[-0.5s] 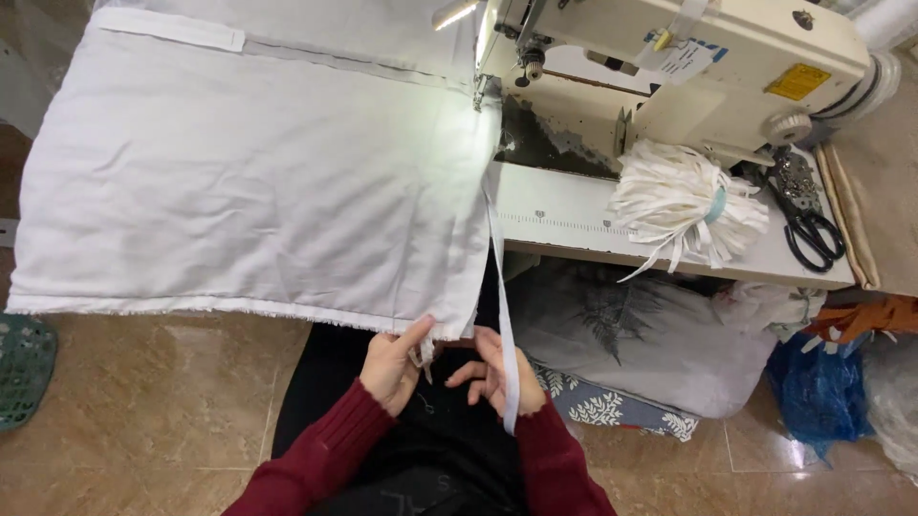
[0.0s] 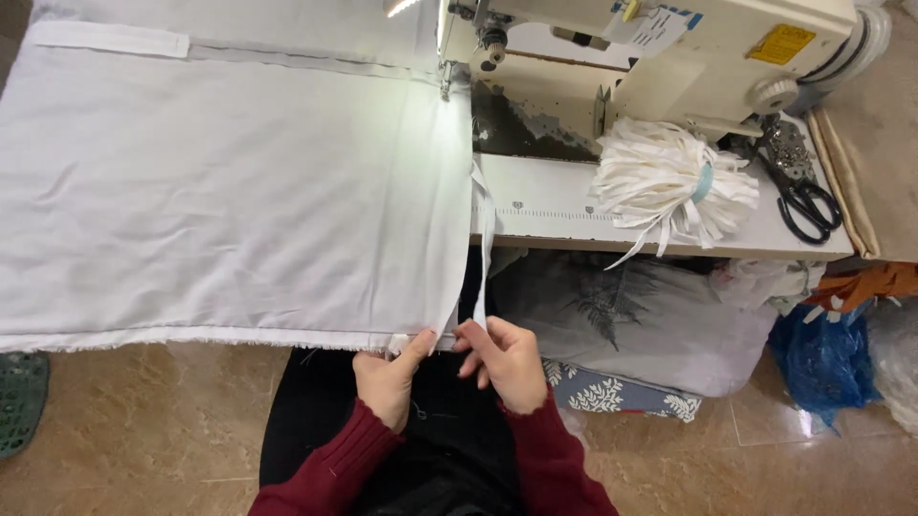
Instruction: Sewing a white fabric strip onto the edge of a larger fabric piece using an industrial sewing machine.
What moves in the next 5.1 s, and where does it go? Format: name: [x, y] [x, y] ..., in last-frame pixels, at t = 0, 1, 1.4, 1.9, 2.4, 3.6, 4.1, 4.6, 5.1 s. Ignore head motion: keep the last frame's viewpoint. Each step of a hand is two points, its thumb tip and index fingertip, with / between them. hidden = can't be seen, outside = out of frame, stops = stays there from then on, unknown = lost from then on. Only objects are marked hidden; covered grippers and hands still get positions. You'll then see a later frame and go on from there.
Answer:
large white fabric piece: [237, 165] [243, 174] [250, 180] [265, 178] [281, 163] [277, 165] [277, 165] [270, 162] [287, 169]
long white fabric strip: [485, 258] [483, 252] [473, 270] [499, 333] [522, 260] [478, 268] [460, 317] [466, 292] [452, 341]
left hand: [432, 333]/[424, 324] [426, 343]/[426, 326] [430, 343]/[426, 329] [414, 339]/[414, 331] [393, 333]/[396, 335] [470, 340]/[476, 343] [466, 430]/[466, 461] [404, 298]/[402, 280] [430, 330]/[419, 315]
right hand: [465, 322]/[457, 341] [449, 323]/[456, 334] [449, 321]/[451, 330] [559, 375]/[491, 368] [553, 358]/[561, 355] [490, 360]/[496, 357] [467, 347]/[438, 353] [466, 354]/[442, 356] [448, 362]/[427, 373]

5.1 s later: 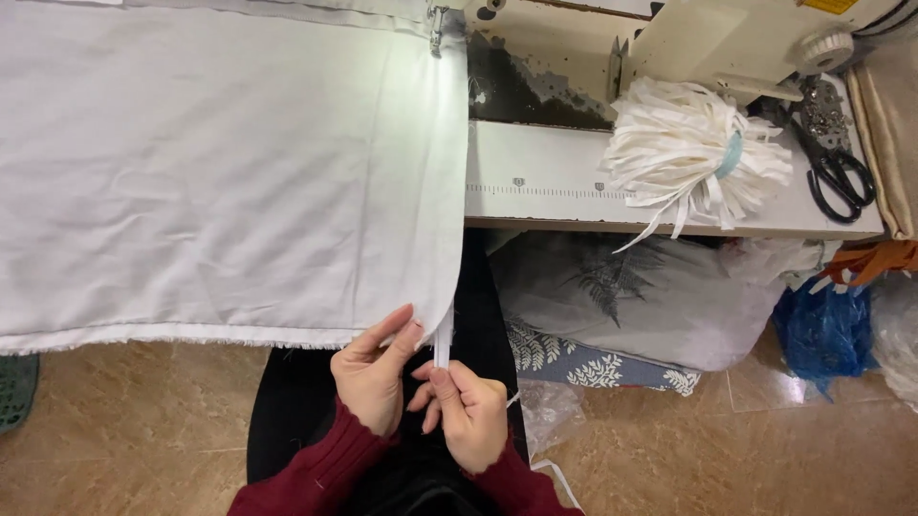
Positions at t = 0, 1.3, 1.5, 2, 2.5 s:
large white fabric piece: [232, 158] [166, 43] [140, 18] [196, 41] outside
left hand: [419, 329]/[408, 310] [403, 268]/[408, 248] [434, 11]/outside [439, 36]/[413, 18] outside
right hand: [438, 371]/[416, 379] [436, 315]/[421, 308] [449, 328]/[428, 306] unknown

